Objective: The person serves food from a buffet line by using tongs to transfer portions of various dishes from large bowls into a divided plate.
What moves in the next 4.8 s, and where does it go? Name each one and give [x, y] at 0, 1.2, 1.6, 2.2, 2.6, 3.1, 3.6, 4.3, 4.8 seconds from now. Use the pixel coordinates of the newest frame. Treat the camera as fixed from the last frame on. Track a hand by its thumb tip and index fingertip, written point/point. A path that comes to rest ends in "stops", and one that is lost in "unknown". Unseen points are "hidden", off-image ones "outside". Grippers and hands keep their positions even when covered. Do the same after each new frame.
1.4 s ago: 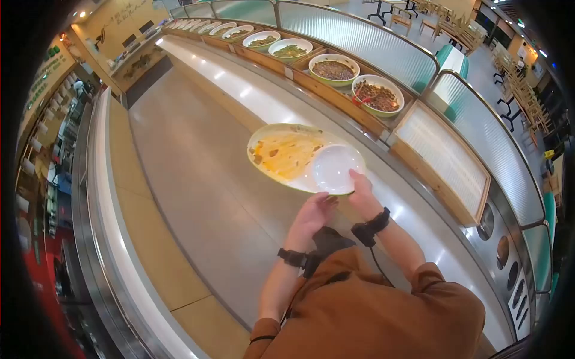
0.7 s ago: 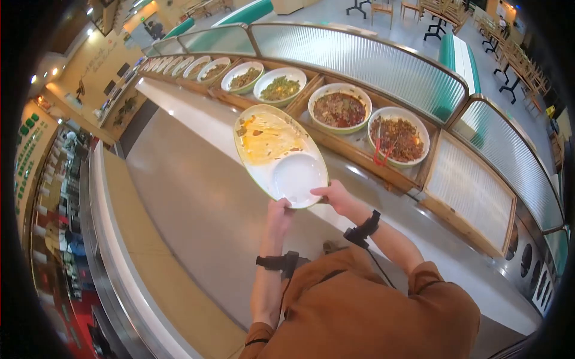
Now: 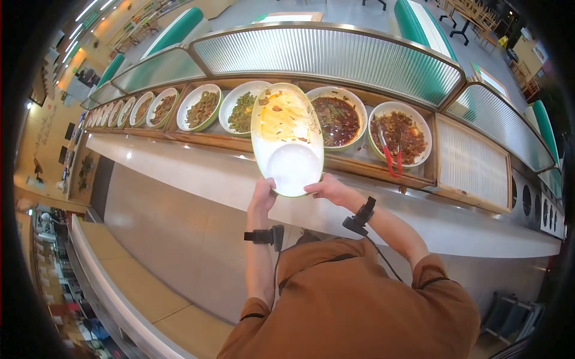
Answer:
oval divided plate with green rim: [287, 138] [280, 135] [273, 136] [266, 139] stops
metal tongs with red handles: [391, 153] [391, 153] [391, 153] [388, 149] [402, 144] [405, 137] [408, 141] [401, 128] [406, 132]
left hand: [275, 186]/[280, 167] [250, 167]/[258, 160] [234, 167]/[246, 157] [226, 169]/[236, 163] [218, 178]/[234, 167] [225, 171]/[236, 161] stops
right hand: [304, 187]/[301, 183] [316, 188]/[316, 188] [389, 181]/[393, 181] [403, 171]/[407, 161] [425, 156]/[424, 155] [417, 147]/[423, 140] [427, 139]/[427, 134] [416, 135]/[417, 135] [410, 147]/[419, 143]

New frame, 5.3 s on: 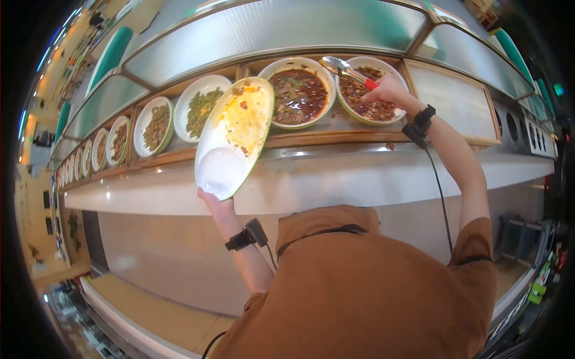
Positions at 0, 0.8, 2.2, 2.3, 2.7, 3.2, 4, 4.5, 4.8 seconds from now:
metal tongs with red handles: [356, 75] [256, 116] [412, 98] [410, 100] [406, 96] [404, 94] [394, 93] [399, 103] [401, 97]
right hand: [365, 98]/[376, 98] [276, 108]/[280, 106] [429, 103]/[428, 100] [426, 103]/[427, 100] [420, 96]/[423, 93] [419, 96]/[422, 94] [411, 95]/[410, 91] [412, 101]/[415, 100] [419, 102]/[421, 100]

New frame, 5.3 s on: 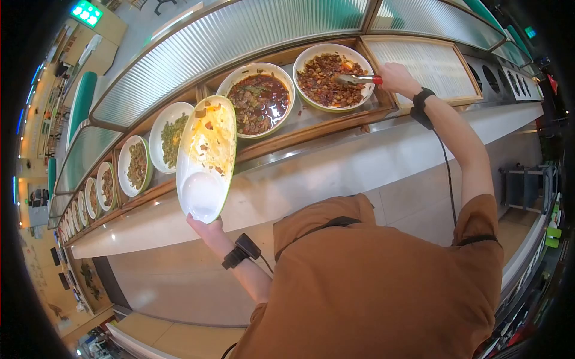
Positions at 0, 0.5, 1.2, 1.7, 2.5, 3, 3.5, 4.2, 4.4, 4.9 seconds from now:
metal tongs with red handles: [365, 80] [364, 79] [238, 96] [218, 125] [249, 86] [363, 72] [351, 73] [338, 71] [341, 71] [336, 61]
right hand: [384, 85]/[386, 79] [383, 88]/[386, 82] [265, 98]/[270, 90] [230, 119]/[238, 112] [271, 90]/[272, 84] [383, 74]/[383, 71] [371, 74]/[371, 70] [359, 70]/[360, 69] [361, 74]/[362, 70] [357, 72]/[358, 69]

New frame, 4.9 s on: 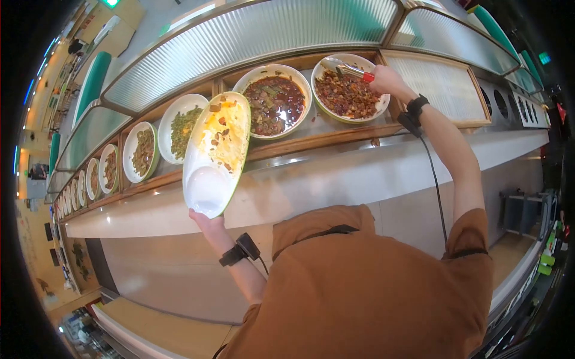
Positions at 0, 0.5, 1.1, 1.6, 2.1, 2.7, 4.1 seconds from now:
metal tongs with red handles: [355, 73] [254, 107] [245, 124] [240, 116] [232, 118] [280, 88] [385, 98]
right hand: [375, 86]/[376, 83] [280, 104]/[283, 100] [271, 114]/[273, 111] [262, 110]/[265, 106] [256, 113]/[256, 108] [303, 94]/[310, 90] [404, 103]/[405, 98]

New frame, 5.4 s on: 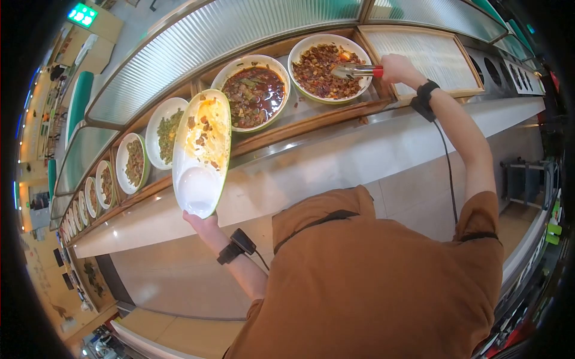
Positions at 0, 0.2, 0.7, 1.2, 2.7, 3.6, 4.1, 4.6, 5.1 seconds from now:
oval divided plate with green rim: [202, 153] [202, 153] [202, 153] [202, 153] [203, 154] [203, 156] [200, 158] [177, 177] [170, 172]
metal tongs with red handles: [364, 71] [361, 76] [365, 71] [362, 74] [248, 62] [224, 102] [307, 92] [297, 106] [263, 107]
left hand: [185, 205]/[188, 193] [185, 205]/[188, 193] [185, 207]/[189, 195] [185, 205]/[188, 194] [183, 207]/[187, 193] [184, 204]/[187, 188] [176, 212]/[180, 194] [164, 234]/[166, 216] [149, 216]/[153, 202]
right hand: [387, 83]/[391, 76] [380, 74]/[383, 71] [385, 71]/[388, 70] [380, 72]/[383, 71] [275, 66]/[283, 63] [250, 101]/[252, 94] [323, 105]/[333, 99] [314, 118]/[324, 113] [284, 123]/[298, 120]

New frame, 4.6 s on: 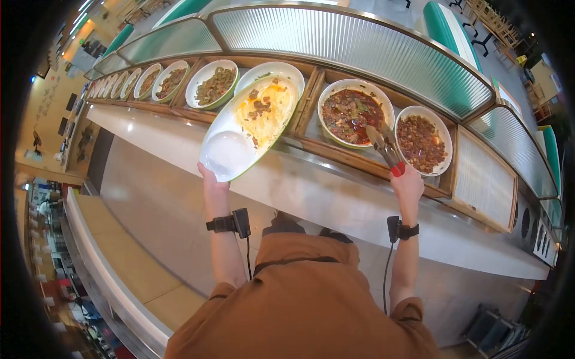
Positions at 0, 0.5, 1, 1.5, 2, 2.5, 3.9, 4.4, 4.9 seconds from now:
metal tongs with red handles: [388, 152] [366, 133] [380, 131] [385, 111] [374, 111] [375, 113] [371, 113] [369, 118] [368, 114]
left hand: [199, 162]/[212, 149] [194, 137]/[208, 129] [199, 135]/[214, 128] [202, 133]/[215, 128] stops
right hand: [394, 170]/[402, 172] [374, 156]/[384, 163] [392, 147]/[401, 151] [402, 122]/[407, 124] [383, 135]/[392, 132] [390, 130]/[395, 125] [376, 140]/[381, 141] [379, 140]/[389, 136] [371, 139]/[383, 136]

